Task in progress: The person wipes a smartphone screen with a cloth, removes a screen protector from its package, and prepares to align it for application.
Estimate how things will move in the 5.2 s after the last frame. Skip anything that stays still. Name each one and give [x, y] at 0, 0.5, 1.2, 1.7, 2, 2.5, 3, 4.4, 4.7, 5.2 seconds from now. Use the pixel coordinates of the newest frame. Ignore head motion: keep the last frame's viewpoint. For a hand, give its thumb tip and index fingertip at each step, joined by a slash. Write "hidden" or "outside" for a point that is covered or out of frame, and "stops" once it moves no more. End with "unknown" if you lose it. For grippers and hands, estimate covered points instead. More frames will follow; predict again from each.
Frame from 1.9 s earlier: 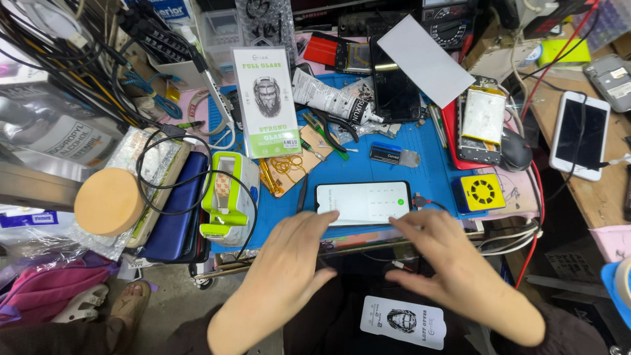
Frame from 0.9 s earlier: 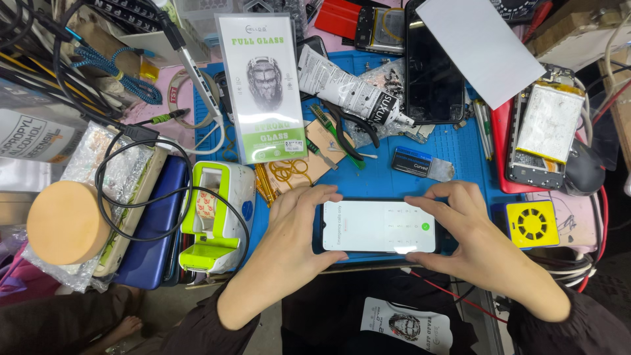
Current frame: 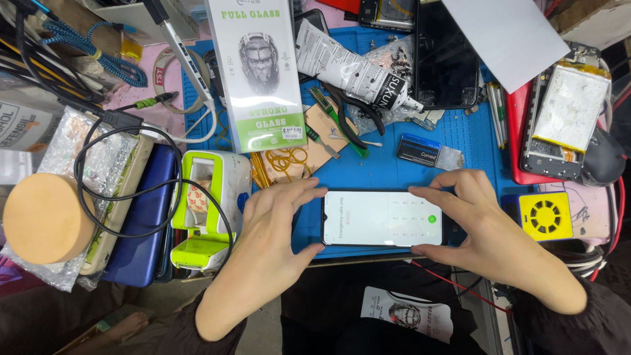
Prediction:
black smartphone: [381, 218] [381, 218] [381, 218] [381, 218] [381, 218] [381, 218] [381, 218] [381, 231] [387, 238] [394, 260]
left hand: [322, 249]/[310, 181] [332, 249]/[320, 185] [334, 249]/[317, 188] [333, 252]/[325, 195] [332, 254]/[322, 194] [332, 250]/[314, 192] [331, 251]/[313, 193] [338, 269]/[340, 198] [349, 267]/[346, 203] [348, 267]/[354, 223]
right hand: [420, 253]/[411, 194] [423, 257]/[414, 194] [438, 252]/[436, 186] [439, 252]/[444, 181] [438, 251]/[441, 187] [438, 249]/[443, 184] [436, 248]/[436, 173] [397, 264]/[383, 196] [401, 268]/[391, 202] [403, 292]/[413, 228]

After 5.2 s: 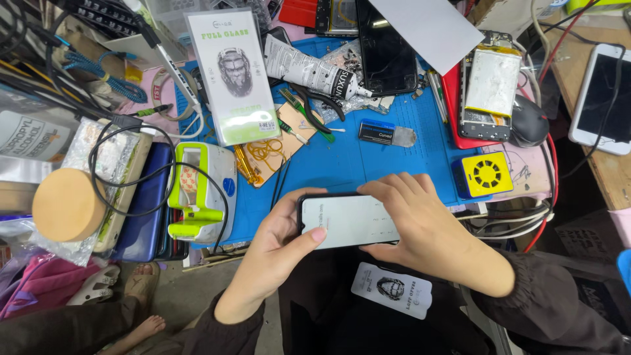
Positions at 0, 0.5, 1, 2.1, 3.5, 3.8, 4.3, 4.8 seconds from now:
black smartphone: [355, 220] [360, 225] [369, 257] [370, 285] [360, 288] [365, 294] [370, 300] [367, 306]
red charging cable with multi-plug adapter: hidden hidden [416, 317] outside outside outside outside outside
left hand: [317, 230]/[322, 197] [330, 234]/[325, 203] [345, 248]/[341, 212] [377, 298]/[351, 226] [369, 301]/[335, 231] [379, 311]/[347, 240] [380, 311]/[350, 246] [377, 318]/[347, 253]
right hand: [369, 250]/[364, 188] [361, 269]/[381, 196] [418, 272]/[391, 230] [425, 354]/[393, 268] [417, 331]/[394, 281] [402, 315]/[396, 277] [389, 315]/[400, 289] [400, 307]/[405, 301]

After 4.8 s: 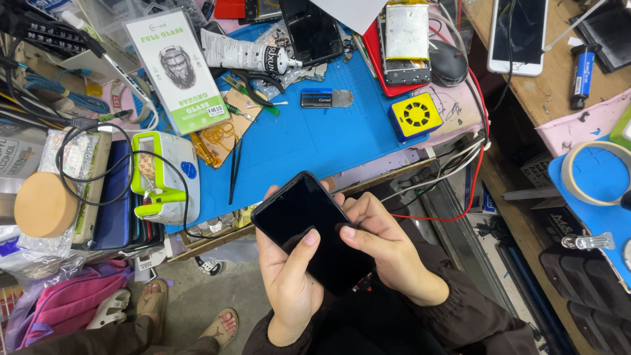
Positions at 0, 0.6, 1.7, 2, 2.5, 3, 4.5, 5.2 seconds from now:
black smartphone: [314, 233] [317, 234] [314, 235] [317, 238] [318, 240] [318, 238] [319, 244] [322, 245]
left hand: [315, 234]/[281, 185] [320, 235]/[287, 187] [317, 237]/[284, 190] [321, 243]/[287, 199] [320, 243]/[286, 197] [320, 243]/[286, 198] [325, 248]/[292, 203] [326, 247]/[298, 199]
right hand: [346, 230]/[352, 225] [352, 235]/[354, 223] [346, 252]/[352, 225] [342, 243]/[352, 230] [356, 232]/[351, 229] [350, 239]/[353, 229] stops

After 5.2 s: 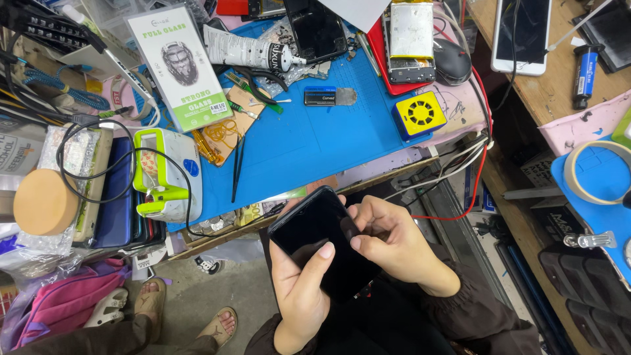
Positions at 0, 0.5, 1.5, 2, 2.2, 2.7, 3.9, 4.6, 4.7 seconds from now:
black smartphone: [324, 245] [322, 242] [321, 243] [323, 245] [322, 245] [343, 239] [370, 225] [366, 232] [367, 234]
red charging cable with multi-plug adapter: [363, 293] [360, 292] [359, 298] [353, 299] [355, 300] hidden [368, 150] [354, 159] [354, 160]
left hand: [329, 246]/[300, 198] [324, 242]/[297, 191] [323, 241]/[299, 190] [327, 242]/[309, 193] [324, 243]/[304, 195] [306, 250]/[292, 204] [332, 247]/[335, 222] [339, 264]/[336, 236] [340, 264]/[337, 238]
right hand: [353, 241]/[359, 235] [357, 244]/[362, 234] [360, 241]/[362, 236] [355, 243]/[362, 237] [349, 243]/[357, 236] [370, 241]/[352, 220] [364, 244]/[366, 179] [361, 257]/[369, 186] [361, 257]/[366, 188]

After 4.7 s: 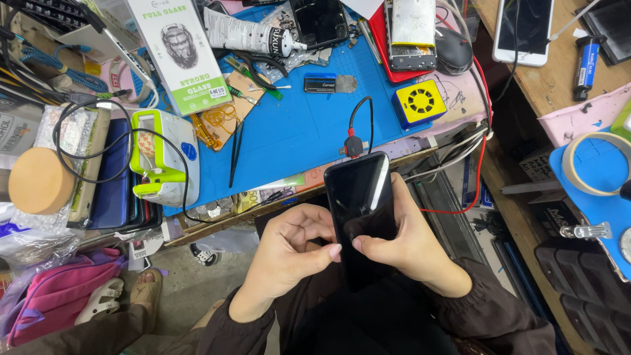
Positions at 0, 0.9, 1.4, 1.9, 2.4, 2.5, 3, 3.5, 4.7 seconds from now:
red charging cable with multi-plug adapter: [353, 146] [352, 148] [349, 151] [351, 147] [349, 152] [349, 152] [348, 152] [345, 153] [342, 157]
right hand: [357, 243]/[365, 175] [360, 242]/[366, 177] [358, 249]/[365, 180] [365, 242]/[368, 183] [363, 247]/[367, 188] [362, 248]/[368, 187] [363, 248]/[367, 185] [363, 251]/[366, 184] [360, 254]/[364, 176]

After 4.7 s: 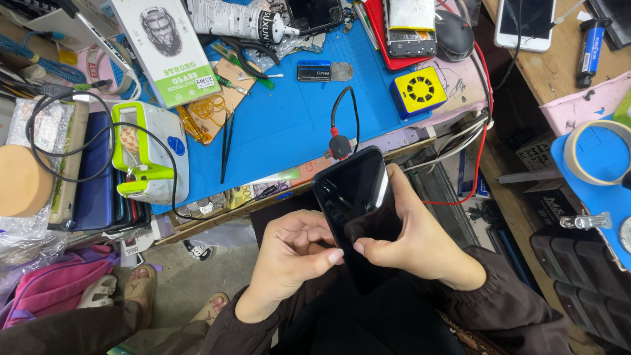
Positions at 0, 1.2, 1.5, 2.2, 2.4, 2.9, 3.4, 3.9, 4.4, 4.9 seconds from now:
red charging cable with multi-plug adapter: [339, 147] [337, 149] [337, 148] [336, 149] [336, 148] [337, 150] [346, 134] stops
left hand: [337, 253]/[336, 228] [338, 255]/[338, 232] [338, 255]/[336, 232] [337, 255]/[337, 232] [338, 255]/[338, 232] [338, 256]/[336, 233] [350, 245]/[340, 207] [345, 240]/[339, 224] [346, 244]/[341, 222] [339, 234]/[337, 222]
right hand: [358, 247]/[361, 167] [366, 244]/[361, 169] [365, 247]/[362, 171] [361, 248]/[365, 166] [361, 248]/[362, 168] [361, 250]/[361, 168] [371, 226]/[369, 173] [359, 233]/[367, 172] stops

